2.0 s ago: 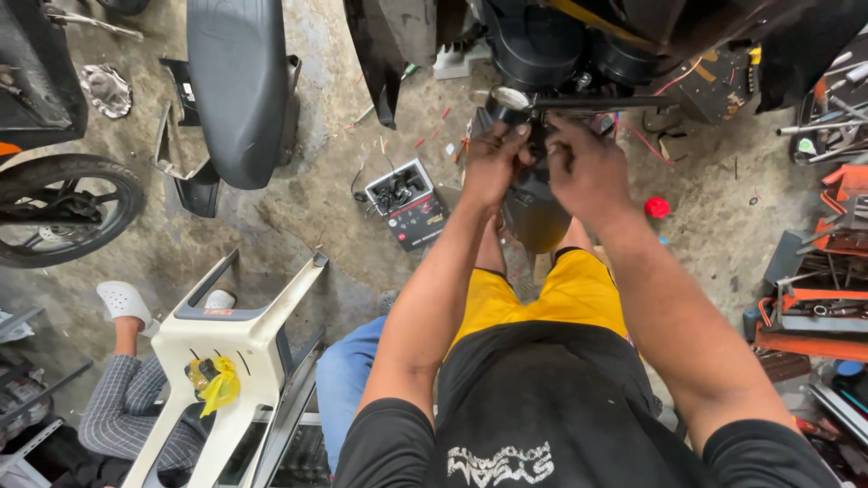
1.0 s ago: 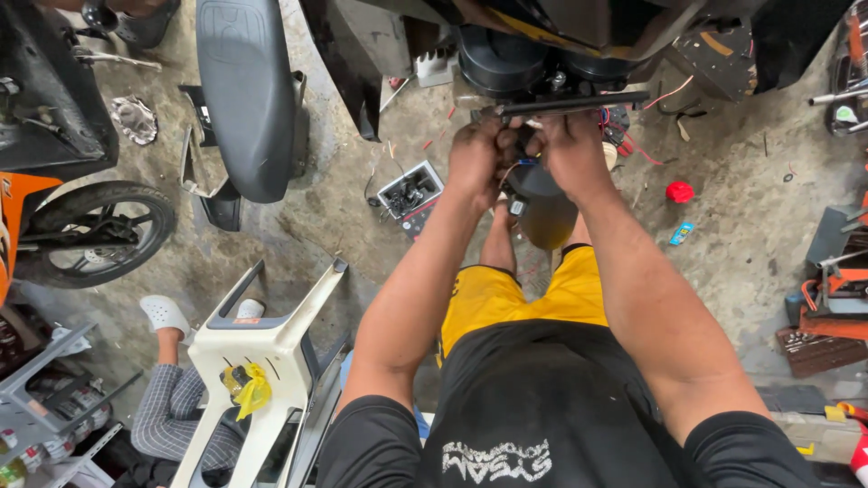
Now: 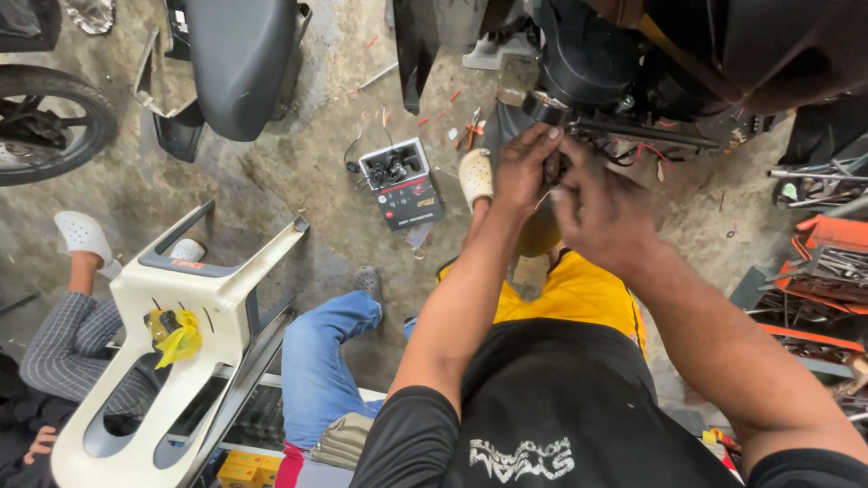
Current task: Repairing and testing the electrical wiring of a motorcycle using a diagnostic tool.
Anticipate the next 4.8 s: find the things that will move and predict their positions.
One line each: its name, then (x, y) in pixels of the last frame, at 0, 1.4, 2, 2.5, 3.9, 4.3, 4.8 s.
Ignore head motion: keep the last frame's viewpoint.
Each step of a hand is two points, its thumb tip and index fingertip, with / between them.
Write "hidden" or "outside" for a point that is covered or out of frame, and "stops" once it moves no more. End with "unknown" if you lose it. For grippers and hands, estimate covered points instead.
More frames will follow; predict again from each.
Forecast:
black electrical tape roll: (545, 108) (552, 112) (546, 103) (552, 115) (541, 120) (551, 134) (545, 128)
blue, red and black wire bundle: (553, 169) (571, 178) (566, 165) hidden (554, 169) (559, 170) (565, 172)
left hand: (560, 132)/(559, 130) (559, 118)/(562, 135) (558, 126)/(553, 116) (536, 150)/(533, 154) (554, 137)/(527, 114) (542, 143)/(542, 124) (547, 141)/(555, 153)
right hand: (556, 180)/(558, 132) (586, 133)/(586, 132) (585, 169)/(576, 137) (533, 154)/(558, 132) (566, 171)/(566, 124) (535, 166)/(558, 139) (576, 131)/(571, 154)

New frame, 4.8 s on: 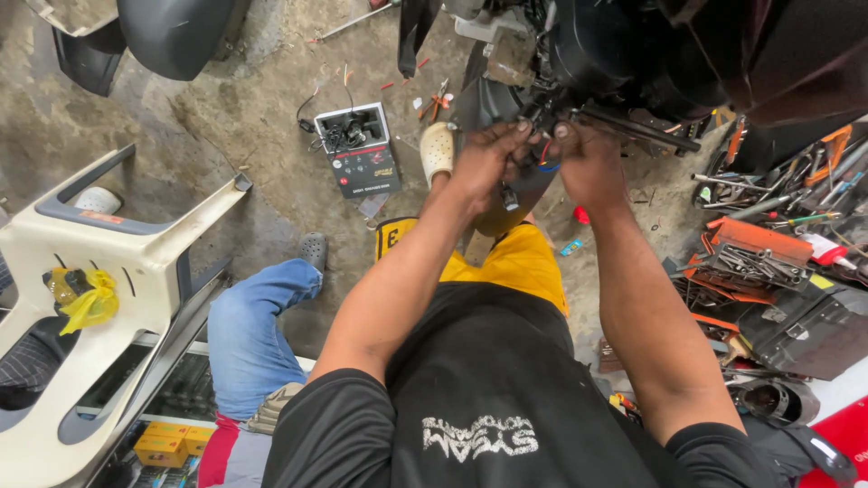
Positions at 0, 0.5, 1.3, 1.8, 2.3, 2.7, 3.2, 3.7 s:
black electrical tape roll: (531, 104) (526, 103) (531, 107) (533, 110) (545, 143) hidden hidden hidden
blue, red and black wire bundle: (542, 156) (530, 154) (540, 152) (530, 159) (529, 157) (547, 155) (555, 153) (557, 138)
left hand: (531, 123)/(535, 136) (525, 122)/(511, 97) (529, 121)/(534, 137) (534, 132)/(532, 121) (532, 125)/(538, 112) (554, 108)/(544, 122) (567, 109)/(550, 134) (555, 127)/(535, 145)
right hand: (558, 117)/(549, 139) (544, 160)/(556, 114) (559, 125)/(546, 147) (543, 166)/(550, 117) (564, 127)/(554, 127) (560, 121)/(554, 106) (552, 121)/(552, 135) (590, 246)/(596, 276)

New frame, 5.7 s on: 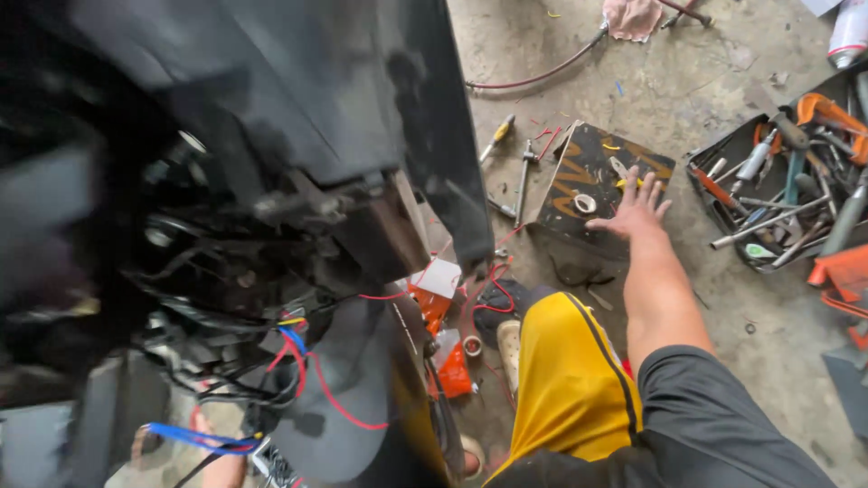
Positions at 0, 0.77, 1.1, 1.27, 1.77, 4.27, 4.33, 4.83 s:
blue, red and black wire bundle: (201, 438) (201, 438) (167, 466) (165, 443) (231, 385) (238, 414) (237, 404) (256, 387)
left hand: (281, 420)/(268, 398) outside (98, 477)/(96, 431) (94, 460)/(95, 419) (129, 457)/(93, 443) (333, 444)/(214, 430) (305, 434)/(211, 426) (262, 439)/(244, 410)
right hand: (586, 226)/(635, 170) outside outside outside (183, 381)/(207, 361) unknown

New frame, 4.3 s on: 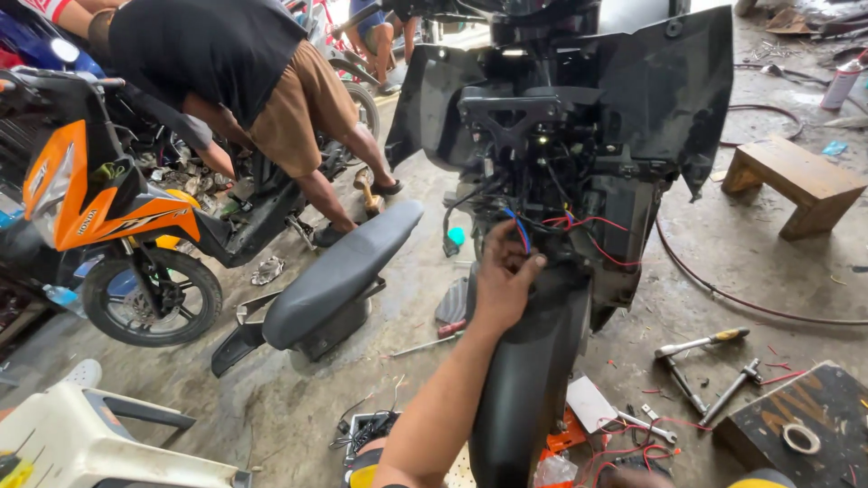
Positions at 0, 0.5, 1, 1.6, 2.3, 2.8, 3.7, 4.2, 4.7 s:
blue, red and black wire bundle: (519, 230) (524, 237) (533, 244) (536, 246) (520, 276) (498, 276) (506, 268) (509, 261) (492, 272)
left hand: (540, 259)/(511, 223) (521, 247)/(524, 231) (466, 188)/(473, 198) (479, 208)/(470, 181) (536, 301)/(538, 294) (497, 301)/(495, 289) (506, 300)/(503, 290) (515, 273)/(506, 274) (485, 288)/(479, 286)
right hand: (628, 459)/(626, 447) (526, 209)/(516, 206) (559, 219)/(557, 214) (563, 224)/(564, 216) (610, 320)/(612, 314) (562, 376)/(560, 375) (547, 256)/(544, 249) (574, 238)/(562, 233) (581, 239)/(569, 237)

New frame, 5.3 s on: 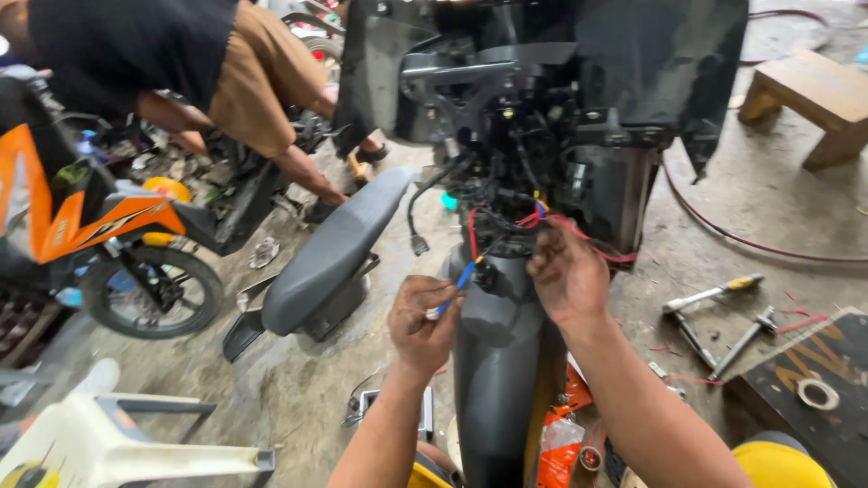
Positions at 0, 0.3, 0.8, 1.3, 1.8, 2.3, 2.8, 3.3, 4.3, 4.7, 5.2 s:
blue, red and black wire bundle: (465, 275) (493, 282) (498, 239) (498, 236) (480, 241) (473, 238) (481, 246) (478, 248) (478, 242) (471, 243) (467, 231)
left hand: (462, 295)/(452, 294) (486, 311)/(487, 308) (440, 241)/(457, 228) (443, 239)/(473, 210) (457, 257)/(466, 231) (469, 265)/(469, 241) (488, 273)/(478, 260) (483, 271)/(474, 265) (487, 303)/(477, 256) (484, 307)/(474, 255) (488, 250)/(466, 249)
right hand: (568, 223)/(548, 222) (505, 245)/(495, 246) (502, 229)/(494, 251) (509, 248)/(500, 253) (500, 263)/(488, 256) (491, 251)/(476, 234) (494, 270)/(483, 253) (488, 275)/(480, 264) (496, 297)/(489, 262) (489, 288)/(489, 278) (488, 291)/(488, 273)

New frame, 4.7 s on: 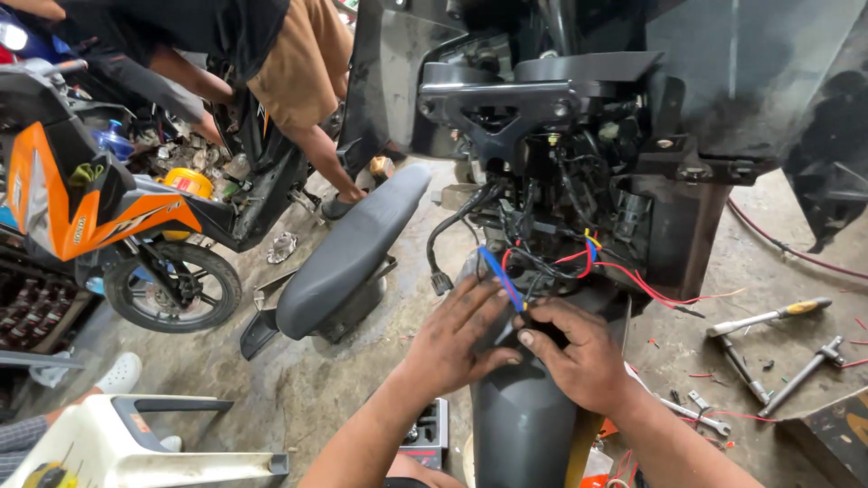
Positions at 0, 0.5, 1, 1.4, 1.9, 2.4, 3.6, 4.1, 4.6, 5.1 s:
blue, red and black wire bundle: (503, 279) (499, 265) (549, 321) (563, 359) (538, 308) (528, 313) stops
left hand: (517, 359)/(507, 297) (524, 291)/(497, 289) (551, 333)/(549, 327) (564, 361)/(570, 344) (588, 360)/(599, 344) (580, 373)/(587, 366) (568, 380)/(577, 367) (569, 398)/(578, 386) (560, 409)/(569, 396) (564, 409)/(572, 400)
right hand: (522, 333)/(523, 319) (520, 334)/(522, 313) (569, 347)/(571, 333) (597, 367)/(592, 362) (606, 353)/(616, 360) (592, 379)/(594, 369) (593, 400)/(608, 359) (594, 398)/(607, 376) (607, 382)/(605, 392) (606, 378)/(610, 398)

